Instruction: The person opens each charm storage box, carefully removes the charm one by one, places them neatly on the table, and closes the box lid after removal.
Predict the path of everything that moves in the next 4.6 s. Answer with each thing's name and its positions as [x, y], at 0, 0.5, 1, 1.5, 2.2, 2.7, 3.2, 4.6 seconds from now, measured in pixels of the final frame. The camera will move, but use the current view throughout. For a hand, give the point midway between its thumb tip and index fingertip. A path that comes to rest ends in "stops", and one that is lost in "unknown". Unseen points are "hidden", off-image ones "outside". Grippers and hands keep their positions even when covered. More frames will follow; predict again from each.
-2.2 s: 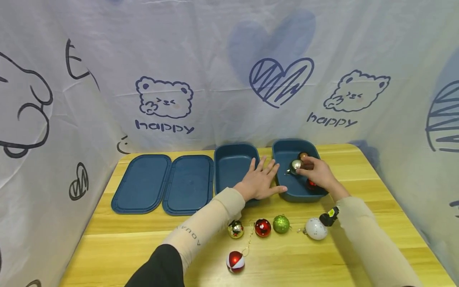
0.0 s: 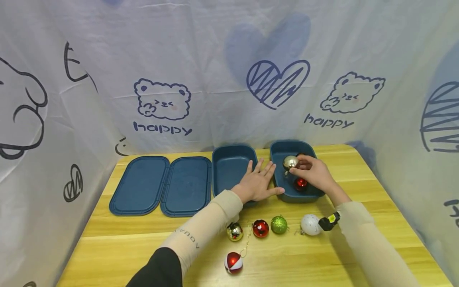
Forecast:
large gold ball ornament: [290, 163] [295, 168] [297, 176] [299, 187] [291, 205] [276, 230] [264, 249] [261, 256]
right hand: [288, 163] [293, 167] [294, 175] [296, 185] [289, 203] [273, 226] [262, 244] [259, 250]

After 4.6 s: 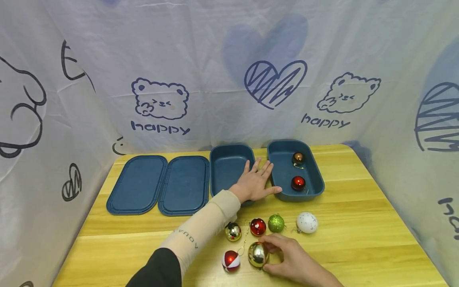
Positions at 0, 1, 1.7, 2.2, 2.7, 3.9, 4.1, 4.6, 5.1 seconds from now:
large gold ball ornament: [258, 254] [269, 254] stops
shiny red ball ornament: [298, 183] [298, 183] [298, 183] [297, 183] [293, 182] [288, 176] [290, 176] [295, 181] [297, 195]
right hand: [256, 249] [280, 213] [298, 178] [296, 176] [289, 177] [284, 175] [286, 175] [290, 180] [292, 193]

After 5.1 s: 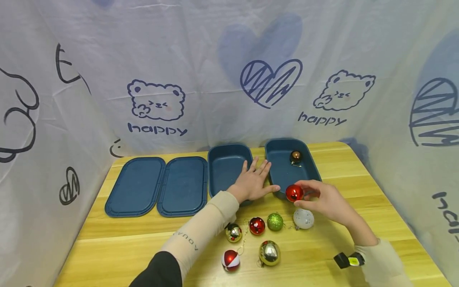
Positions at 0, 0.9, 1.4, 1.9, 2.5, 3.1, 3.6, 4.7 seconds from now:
shiny red ball ornament: [294, 193] [291, 229] [287, 240] [285, 243] stops
right hand: [290, 192] [286, 224] [281, 235] [279, 239] [280, 239] [282, 236] [296, 197] [292, 154]

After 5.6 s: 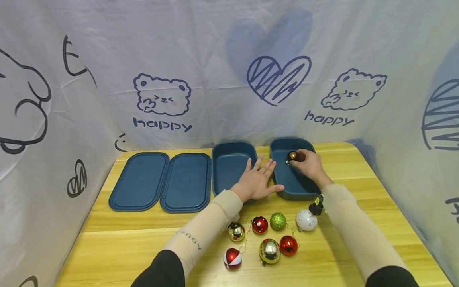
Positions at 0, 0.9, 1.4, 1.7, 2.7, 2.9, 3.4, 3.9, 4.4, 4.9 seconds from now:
bronze ball ornament: [293, 156] [281, 153] [279, 153] [282, 152] [297, 157] [299, 161] [303, 177] [309, 196] [318, 217] [317, 233]
right hand: [290, 156] [279, 153] [276, 153] [279, 152] [294, 157] [296, 160] [300, 176] [306, 195] [313, 214] [311, 228]

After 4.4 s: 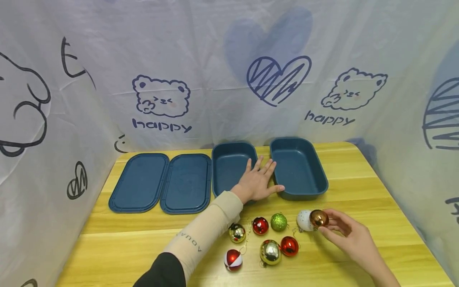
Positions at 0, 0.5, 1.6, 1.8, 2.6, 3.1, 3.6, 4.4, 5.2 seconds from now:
bronze ball ornament: [318, 218] [318, 234] [311, 243] stops
right hand: [314, 215] [311, 229] [305, 238] [306, 238] [312, 218] [300, 176] [273, 143] [238, 143] [237, 152]

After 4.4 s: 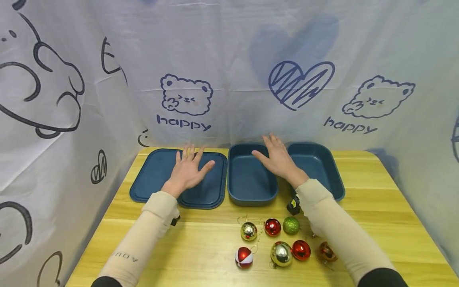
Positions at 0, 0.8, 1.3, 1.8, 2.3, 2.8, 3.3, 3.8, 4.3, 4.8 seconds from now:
left hand: [208, 153] [161, 168] [144, 175] [137, 182] [134, 185] [130, 182] [128, 174] [130, 176] [129, 174] [136, 165]
right hand: [256, 144] [254, 153] stops

